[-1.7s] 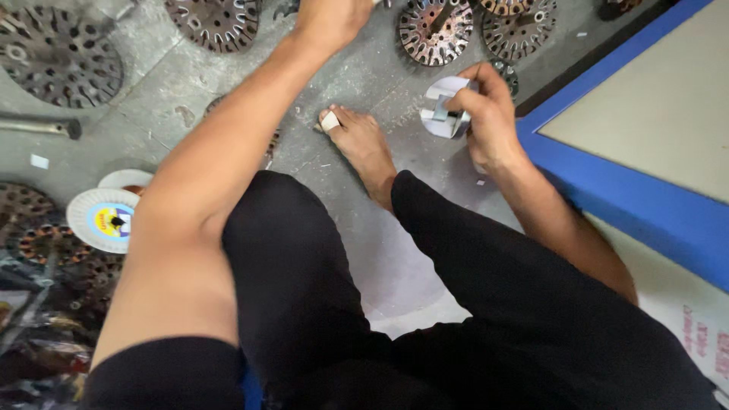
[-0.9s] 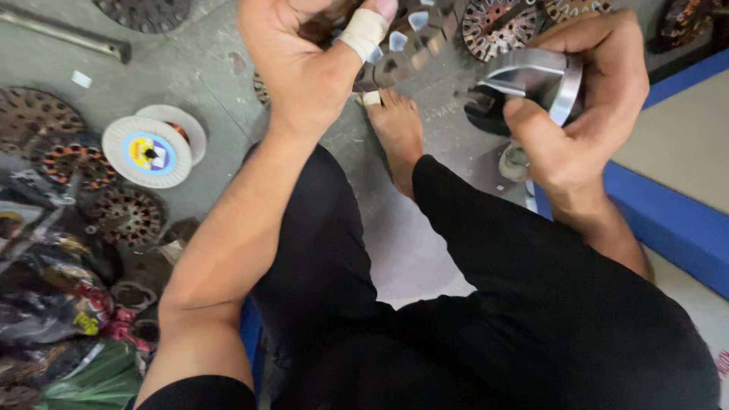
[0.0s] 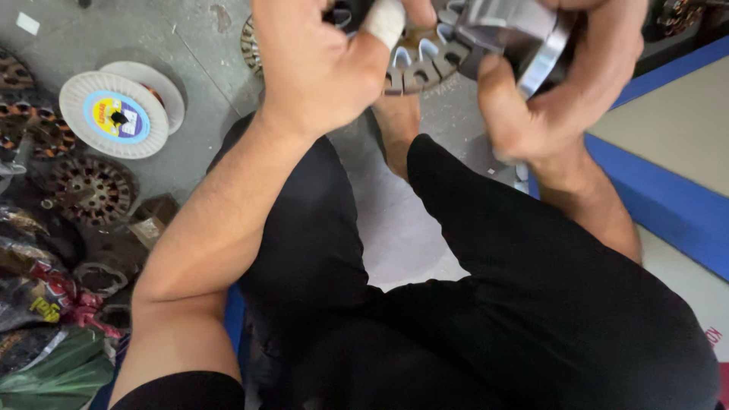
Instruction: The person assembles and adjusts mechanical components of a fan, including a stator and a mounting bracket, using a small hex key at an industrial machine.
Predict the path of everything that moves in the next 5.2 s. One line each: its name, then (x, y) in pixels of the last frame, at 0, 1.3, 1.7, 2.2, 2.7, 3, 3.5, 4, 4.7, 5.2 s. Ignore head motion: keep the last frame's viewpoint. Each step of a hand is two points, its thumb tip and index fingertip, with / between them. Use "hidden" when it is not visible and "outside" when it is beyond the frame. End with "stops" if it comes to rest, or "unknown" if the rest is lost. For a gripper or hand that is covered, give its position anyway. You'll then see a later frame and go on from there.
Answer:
slotted fan stator core: (408, 43) (405, 5) (379, 11) stops
round metal flange fixture: (530, 46) (506, 21) outside hidden hidden hidden hidden hidden outside hidden
small metal jaw block: (484, 32) (503, 18) outside hidden hidden hidden hidden hidden outside hidden
left hand: outside/(397, 15) outside outside unknown
right hand: (496, 55)/outside (518, 10)/outside outside unknown

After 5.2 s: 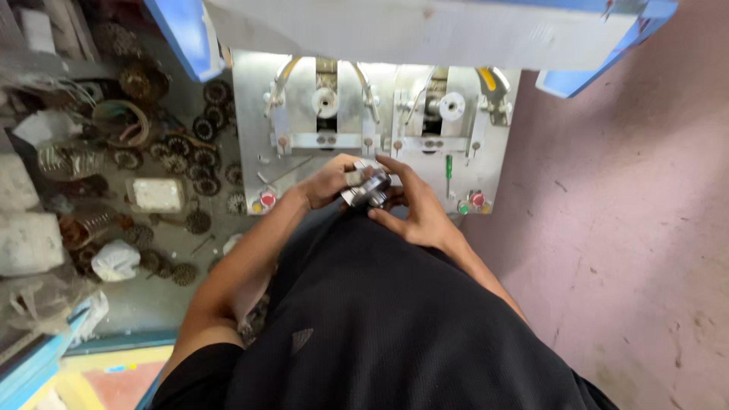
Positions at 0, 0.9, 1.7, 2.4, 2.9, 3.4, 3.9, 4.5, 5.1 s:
round metal flange fixture: (367, 187) (255, 207) (236, 194) (248, 200) (283, 215) (324, 212) (354, 211) (380, 222) (349, 209)
silver hex key: (342, 163) (342, 163) (242, 243) (247, 258) (293, 266) (345, 258) (385, 256) (427, 262) (366, 271)
left hand: (365, 167)/(378, 176) (228, 189)/(247, 188) (202, 167)/(232, 176) (214, 177)/(241, 175) (256, 194)/(273, 195) (298, 189)/(308, 199) (327, 190)/(348, 201) (367, 195)/(383, 220) (335, 186)/(356, 209)
right hand: (375, 214)/(382, 158) (348, 173)/(349, 170) (256, 246)/(259, 248) (248, 269)/(254, 233) (297, 271)/(299, 247) (346, 267)/(346, 239) (390, 257)/(380, 240) (432, 257)/(448, 261) (364, 284)/(368, 252)

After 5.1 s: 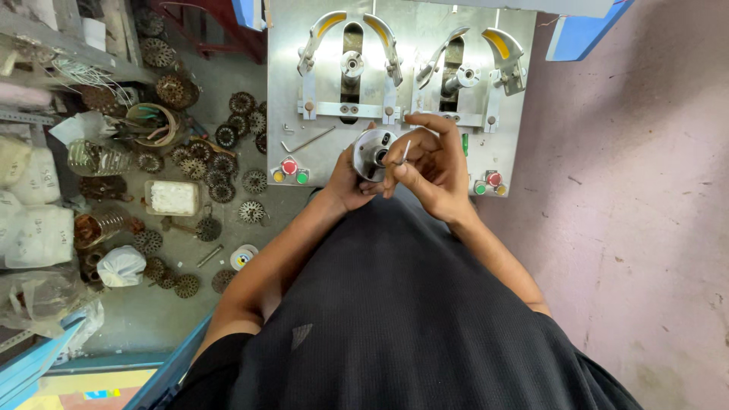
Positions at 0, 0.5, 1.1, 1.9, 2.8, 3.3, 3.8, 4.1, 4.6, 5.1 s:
round metal flange fixture: (375, 155) (345, 153) (334, 141) (341, 148) (341, 147) (350, 136) (363, 142) (357, 147) (346, 153) (360, 159)
silver hex key: (403, 155) (372, 153) (342, 153) (387, 141) (427, 152) (439, 155) stops
left hand: (363, 132)/(382, 153) (341, 125)/(357, 159) (333, 117)/(342, 150) (332, 124)/(349, 135) (330, 122)/(342, 137) (338, 106)/(356, 132) (340, 107)/(349, 129) (344, 116)/(352, 132) (359, 124)/(365, 140) (365, 123)/(365, 143)
right hand: (400, 171)/(406, 133) (359, 164)/(358, 140) (342, 158)/(347, 126) (388, 143)/(381, 139) (411, 131)/(421, 123) (344, 143)/(360, 129) (359, 144)/(375, 135) (351, 153)/(365, 142) (330, 147)/(347, 145) (348, 157)/(365, 156)

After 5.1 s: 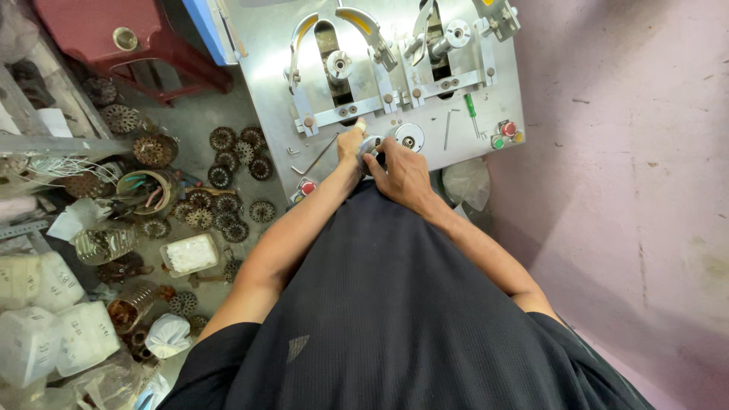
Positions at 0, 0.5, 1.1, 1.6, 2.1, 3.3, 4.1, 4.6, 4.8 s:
round metal flange fixture: (372, 154) (384, 145) (412, 147) (431, 135) (364, 152) hidden (365, 138) stops
small metal jaw block: hidden hidden (367, 137) (338, 153) (330, 161) (359, 156) (301, 165) (244, 180) (247, 197)
left hand: (362, 117)/(368, 136) (370, 116)/(384, 129) (359, 112)/(371, 124) (319, 129)/(335, 142) (303, 136)/(335, 148) (336, 133)/(357, 122) (297, 140)/(313, 149) (218, 162)/(235, 167) (229, 171)/(245, 187)
right hand: (366, 157)/(381, 150) (370, 154)/(377, 133) (400, 164)/(401, 140) (414, 145)/(420, 129) (363, 162)/(362, 136) (371, 166)/(370, 137) (446, 128)/(457, 129) (350, 152)/(352, 146) (346, 168)/(346, 163)

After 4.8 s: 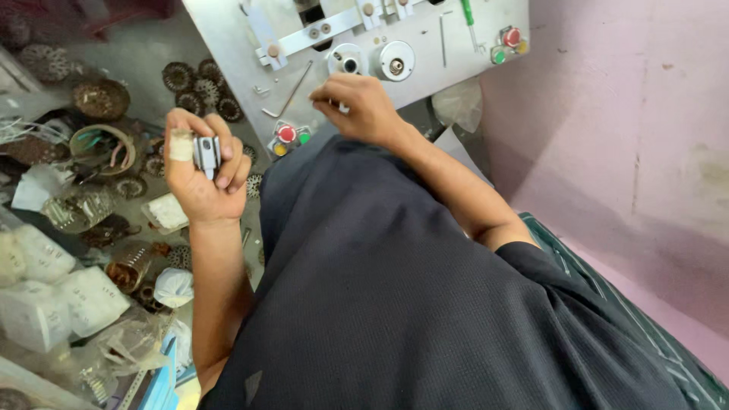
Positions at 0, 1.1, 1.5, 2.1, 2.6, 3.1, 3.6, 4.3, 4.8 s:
small metal jaw block: (207, 155) (298, 62) (284, 79) (310, 20) outside outside (257, 11) (238, 69) (245, 64)
dark steel hex key: hidden hidden hidden outside outside outside (306, 52) (286, 65) (286, 67)
left hand: (175, 124)/(202, 142) (263, 43)/(280, 43) (246, 42)/(275, 55) outside outside outside outside (181, 3)/(221, 36) outside/(235, 33)
right hand: (325, 102)/(325, 96) outside unknown

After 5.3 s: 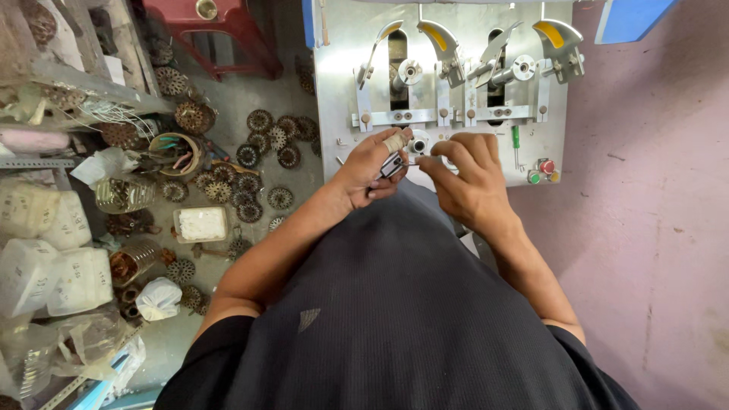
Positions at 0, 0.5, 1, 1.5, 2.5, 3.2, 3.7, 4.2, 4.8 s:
small metal jaw block: (391, 166) (393, 160) (395, 163) (398, 156) (401, 159) (401, 153) (401, 141) stops
dark steel hex key: (419, 164) (441, 158) (427, 162) (425, 147) (444, 144) (446, 140) (423, 132) (422, 135) (472, 141)
left hand: (406, 131)/(406, 149) (399, 121)/(404, 156) (401, 124)/(408, 153) (403, 122)/(416, 147) (409, 120)/(417, 140) (406, 113)/(410, 139) (391, 97)/(408, 128) (390, 100)/(406, 125) (391, 104)/(404, 129)
right hand: (436, 166)/(422, 160) (434, 157)/(440, 155) (425, 157)/(413, 154) (422, 153)/(414, 143) (435, 145)/(443, 140) (445, 138)/(443, 135) (397, 173)/(416, 121) (400, 156)/(407, 134) (442, 163)/(449, 150)

